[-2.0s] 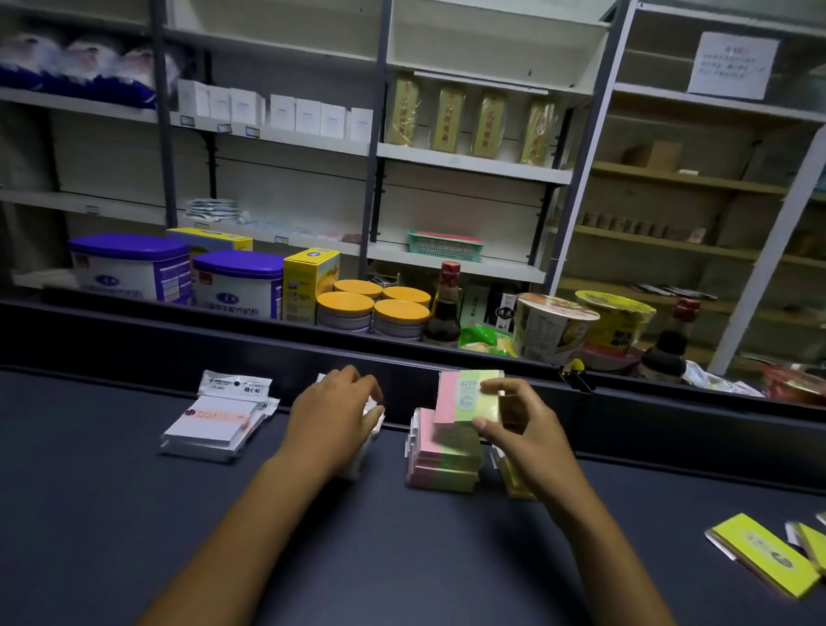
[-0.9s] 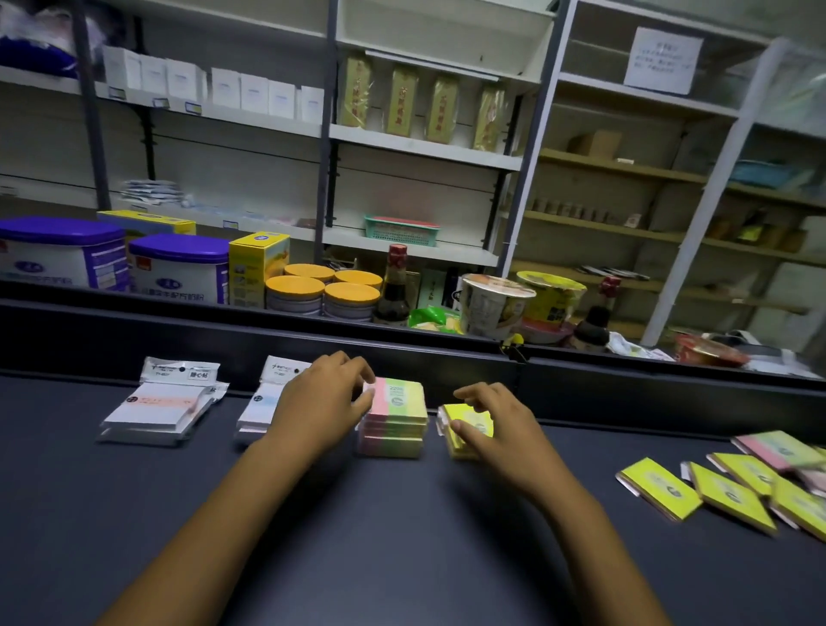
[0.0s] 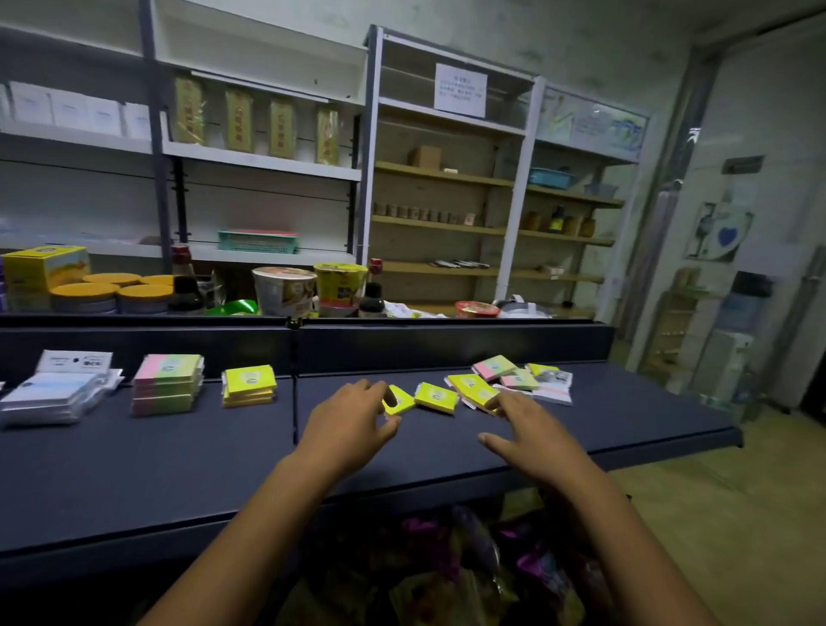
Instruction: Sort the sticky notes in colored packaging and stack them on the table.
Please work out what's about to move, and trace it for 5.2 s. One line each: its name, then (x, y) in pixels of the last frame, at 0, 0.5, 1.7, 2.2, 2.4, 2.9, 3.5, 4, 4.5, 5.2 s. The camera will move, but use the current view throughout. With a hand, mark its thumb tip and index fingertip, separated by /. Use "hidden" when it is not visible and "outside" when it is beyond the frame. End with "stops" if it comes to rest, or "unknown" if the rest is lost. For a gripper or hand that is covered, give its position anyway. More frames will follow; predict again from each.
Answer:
yellow sticky note pack: (466, 383) (466, 383) (466, 383) (472, 372) (471, 353) (469, 335) (470, 336) (422, 342) (340, 361) (252, 360)
pink, green and yellow striped sticky note pack: (494, 367) (494, 367) (494, 367) (494, 367) (494, 367) (494, 367) (492, 356) (480, 352) (417, 358) (329, 331)
left hand: (402, 408)/(395, 394) (455, 400)/(447, 391) (471, 380)/(458, 368) (471, 376)/(464, 356) (467, 353)/(465, 334) (465, 339)/(455, 315) (465, 349)/(452, 317) (414, 356)/(398, 324) (324, 377)/(322, 352) (241, 369)/(237, 347)
right hand: (478, 430)/(486, 405) (528, 423)/(532, 398) (527, 356)/(524, 345) (515, 354)/(511, 343) (512, 352)/(508, 341) (498, 359)/(507, 352) (503, 357)/(501, 340) (495, 368)/(494, 343) (437, 378)/(435, 351) (347, 349)/(343, 322)

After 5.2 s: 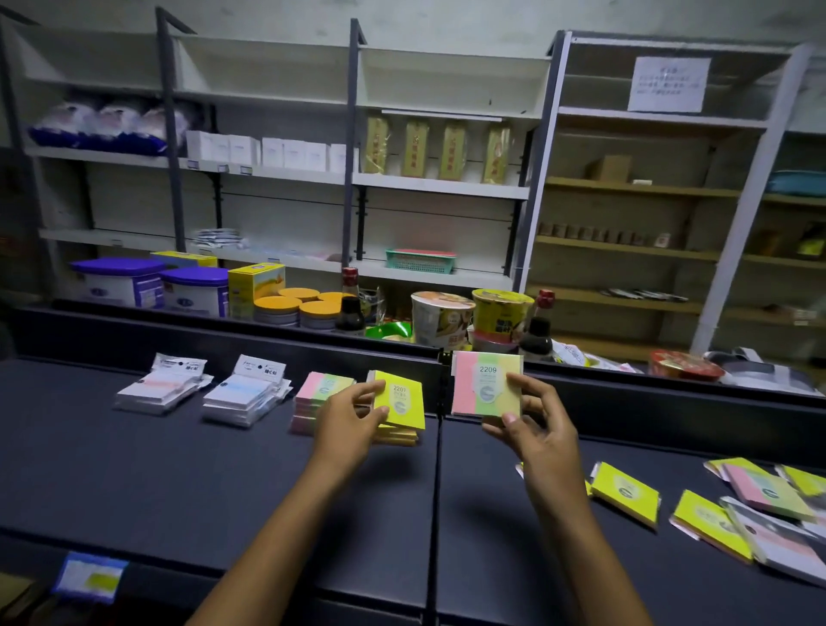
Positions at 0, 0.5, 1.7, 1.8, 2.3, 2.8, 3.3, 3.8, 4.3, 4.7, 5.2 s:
pink, green and yellow striped sticky note pack: (487, 383) (468, 366) (360, 371) (345, 367) (321, 378) stops
left hand: (385, 409)/(384, 383) (381, 399)/(381, 400) (278, 381)/(272, 366) (270, 376)/(265, 362) (261, 353)/(262, 348) (286, 362)/(287, 355) (400, 401)/(398, 384) (595, 504)/(579, 470) (676, 493)/(660, 464) (729, 480)/(709, 454) (772, 477)/(746, 454)
right hand: (507, 412)/(506, 377) (484, 390)/(485, 359) (369, 378)/(371, 361) (353, 373)/(355, 357) (329, 385)/(328, 375) (334, 387)/(339, 373) (464, 454)/(484, 425) (698, 587)/(721, 548) (815, 570)/outside outside outside

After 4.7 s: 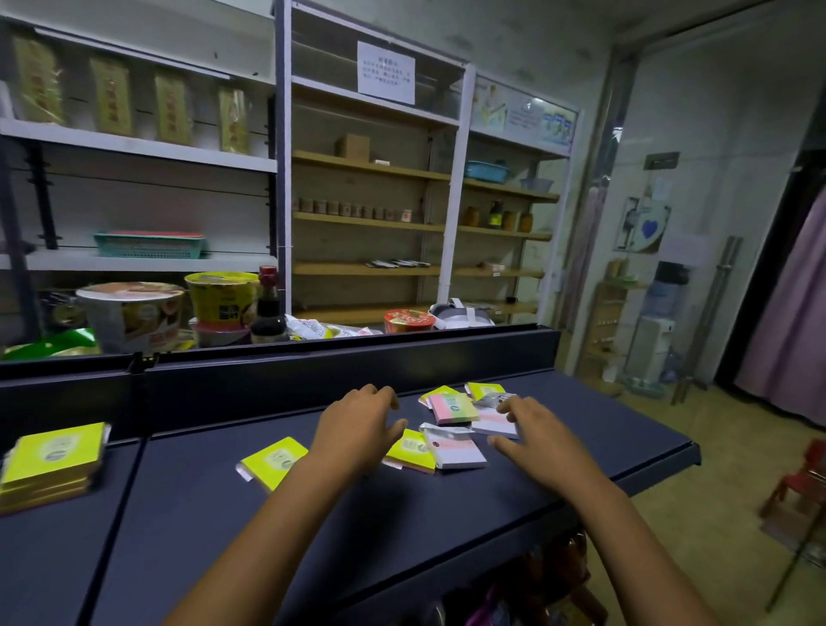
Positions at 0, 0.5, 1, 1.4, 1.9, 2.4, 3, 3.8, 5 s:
pink, green and yellow striped sticky note pack: (453, 408) (456, 405) (450, 404) (434, 367) (428, 347) (428, 347) (430, 354) (287, 504) outside
yellow sticky note pack: (439, 394) (439, 394) (439, 394) (439, 394) (439, 394) (440, 399) (468, 385) (418, 438) outside
left hand: (408, 413)/(398, 395) (452, 396)/(439, 383) (457, 413)/(432, 381) (435, 377)/(419, 351) (421, 356)/(404, 329) (420, 356)/(398, 327) (410, 375)/(390, 330) (239, 527)/(223, 482) outside
right hand: (489, 432)/(493, 408) (510, 394)/(511, 379) (495, 381)/(494, 362) (480, 377)/(479, 360) (461, 408)/(445, 371) (457, 408)/(436, 375) (467, 412)/(479, 366) (432, 479)/(450, 407) (21, 533)/(8, 460)

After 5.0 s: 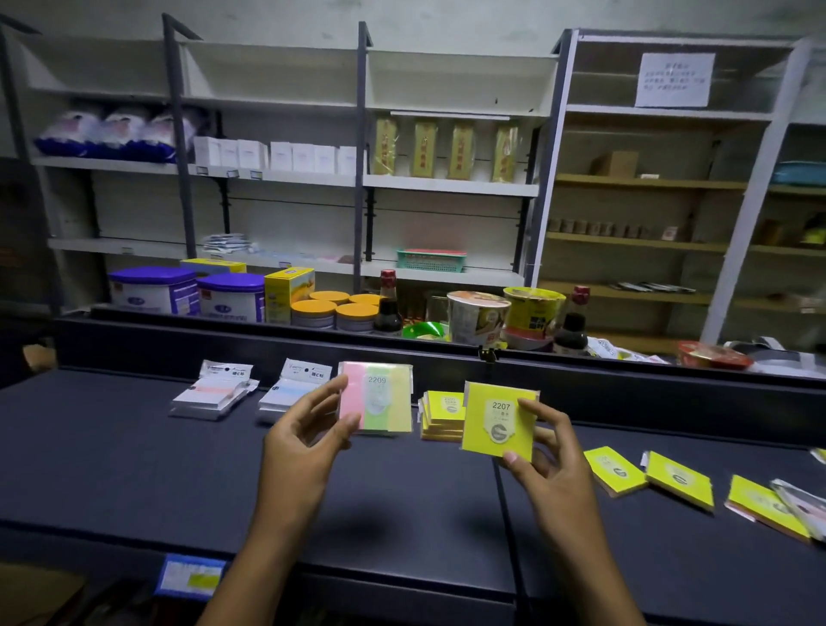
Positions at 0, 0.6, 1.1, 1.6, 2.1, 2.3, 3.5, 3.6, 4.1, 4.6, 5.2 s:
pink, green and yellow striped sticky note pack: (376, 396) (373, 353) (375, 367) (385, 375) (385, 375) (385, 375) (385, 375) (385, 375) (385, 375) (385, 375) hidden
yellow sticky note pack: (499, 421) (454, 346) (453, 340) (461, 340) (449, 377) (447, 388) (457, 403) (457, 403) (457, 403) (457, 403) hidden
left hand: (357, 418)/(346, 378) (363, 363)/(358, 342) (362, 370)/(358, 353) (377, 365)/(371, 347) (408, 369)/(403, 356) (405, 366)/(401, 357) (458, 390)/(454, 376) (488, 404)/(480, 388) (727, 508)/(691, 467) outside outside
right hand: (506, 455)/(519, 407) (463, 372)/(467, 339) (461, 363)/(469, 333) (467, 362)/(474, 331) (459, 391)/(456, 369) (456, 400)/(453, 381) (535, 438)/(543, 410) (571, 450)/(581, 422) outside outside outside

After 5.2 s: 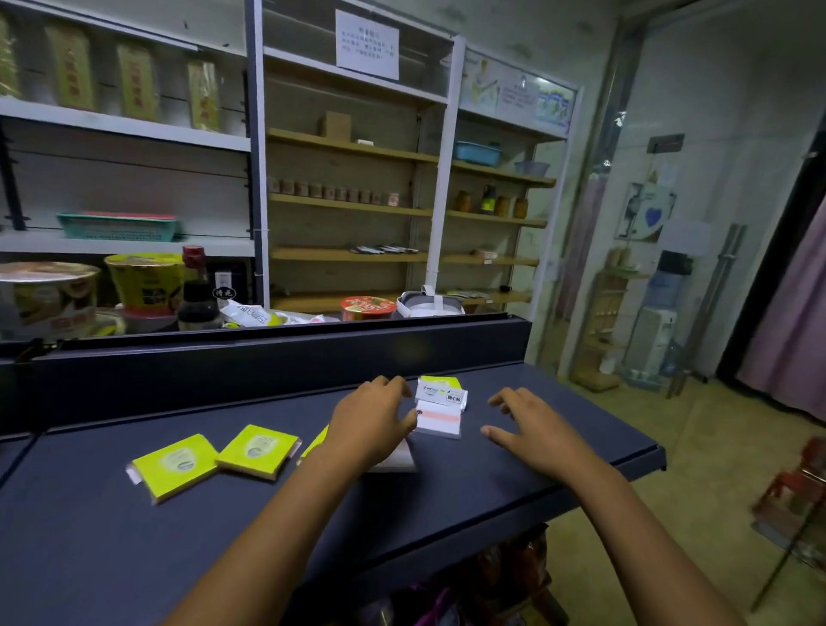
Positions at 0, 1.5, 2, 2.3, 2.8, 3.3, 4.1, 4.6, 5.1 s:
white sticky note pack with pink label: (439, 412) (433, 398) (431, 380) (410, 344) (401, 334) (384, 335) (164, 440) outside outside
yellow sticky note pack: (440, 383) (440, 383) (440, 383) (440, 383) (440, 387) (448, 382) (347, 433) (218, 501) outside
left hand: (417, 405)/(408, 387) (450, 416)/(418, 382) (424, 390)/(422, 359) (414, 357)/(406, 349) (407, 355)/(399, 339) (389, 364)/(371, 340) (154, 508)/(93, 441) outside outside
right hand: (482, 425)/(488, 401) (460, 370)/(460, 354) (468, 371)/(468, 355) (461, 377)/(461, 362) (448, 401)/(458, 386) (459, 405)/(466, 366) (352, 479)/(375, 415) (227, 572)/(255, 480) outside

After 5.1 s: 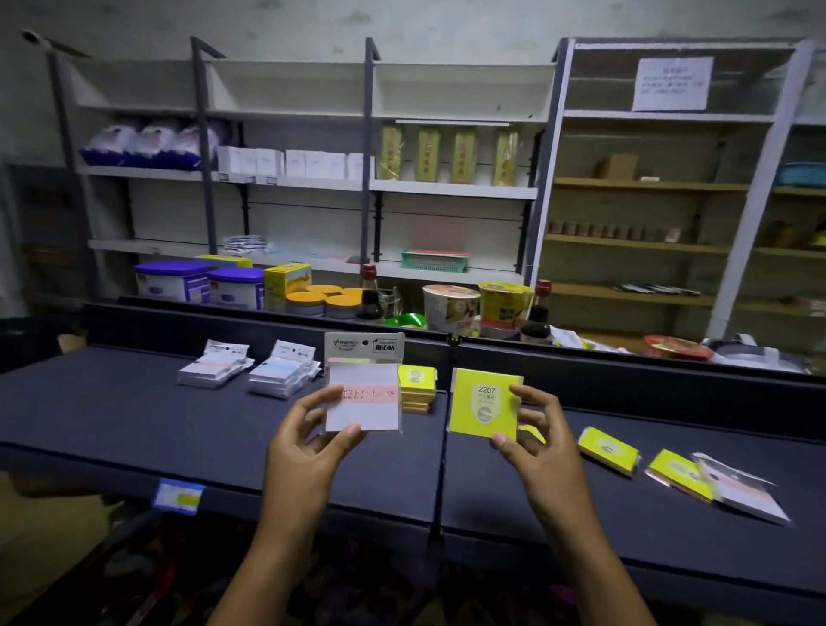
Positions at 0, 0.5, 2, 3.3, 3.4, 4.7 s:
white sticky note pack with pink label: (363, 383) (337, 324) (321, 338) (170, 331) (172, 331) (160, 344)
yellow sticky note pack: (485, 404) (420, 355) (413, 371) stops
left hand: (361, 428)/(347, 392) (341, 363)/(334, 337) (332, 374)/(326, 349) (189, 358)/(189, 341) (190, 357)/(189, 341) (273, 381)/(277, 366)
right hand: (493, 437)/(506, 393) (431, 381)/(436, 350) (415, 396)/(431, 375) (244, 356)/(262, 343) (245, 354)/(261, 341) (322, 399)/(352, 380)

